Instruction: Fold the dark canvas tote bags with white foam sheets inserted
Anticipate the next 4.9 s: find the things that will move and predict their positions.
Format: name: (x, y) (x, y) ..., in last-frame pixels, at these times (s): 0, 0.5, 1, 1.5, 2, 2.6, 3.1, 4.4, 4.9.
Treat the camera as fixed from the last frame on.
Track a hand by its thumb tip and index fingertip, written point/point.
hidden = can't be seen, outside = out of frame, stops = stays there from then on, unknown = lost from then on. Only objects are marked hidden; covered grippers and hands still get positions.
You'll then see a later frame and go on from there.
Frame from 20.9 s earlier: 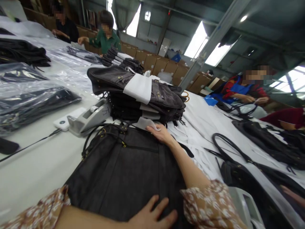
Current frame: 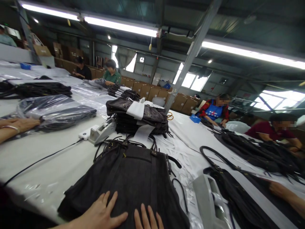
dark canvas tote bag bundle: (126, 190) (136, 186) (135, 174) (126, 165) (128, 166) (128, 165) (126, 159) (132, 171) (131, 181)
white foam sheet strip: (142, 135) (142, 135) (142, 135) (142, 134) (142, 133) (141, 135) (140, 136) (134, 167) (131, 168)
left hand: (106, 226)/(127, 215) (152, 145)/(152, 140) (141, 150)/(141, 147) (141, 149)/(140, 144) (142, 149)/(141, 144) (141, 149)/(141, 144) (141, 149)/(141, 144) (138, 147)/(140, 146) (140, 150)/(142, 146)

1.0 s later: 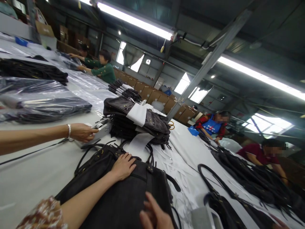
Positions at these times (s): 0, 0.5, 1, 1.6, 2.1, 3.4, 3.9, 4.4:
dark canvas tote bag bundle: (124, 194) (115, 181) (117, 182) (117, 181) (116, 173) (121, 191) (118, 208) (114, 217)
white foam sheet strip: (139, 145) (139, 142) (139, 141) (138, 143) (137, 144) (125, 188) (122, 191) (122, 196)
left hand: (136, 164)/(136, 159) (136, 162)/(136, 155) (137, 162)/(137, 154) (136, 162)/(137, 155) (137, 162)/(137, 155) (133, 159)/(135, 157) (134, 162)/(137, 157) (133, 189)/(138, 174)
right hand: (147, 195)/(149, 177) (147, 139)/(150, 140) (148, 140)/(150, 139) (144, 134)/(145, 134) (146, 131)/(147, 129) unknown

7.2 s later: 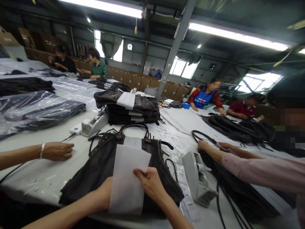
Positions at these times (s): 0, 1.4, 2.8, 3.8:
white foam sheet strip: (129, 177) (128, 179) (130, 161) (128, 165)
left hand: (132, 180)/(133, 185) (124, 166)/(123, 172) (139, 181)/(139, 162) (138, 188)/(136, 171)
right hand: (135, 169)/(139, 181) (128, 166)/(127, 157) (128, 168)/(127, 157) unknown

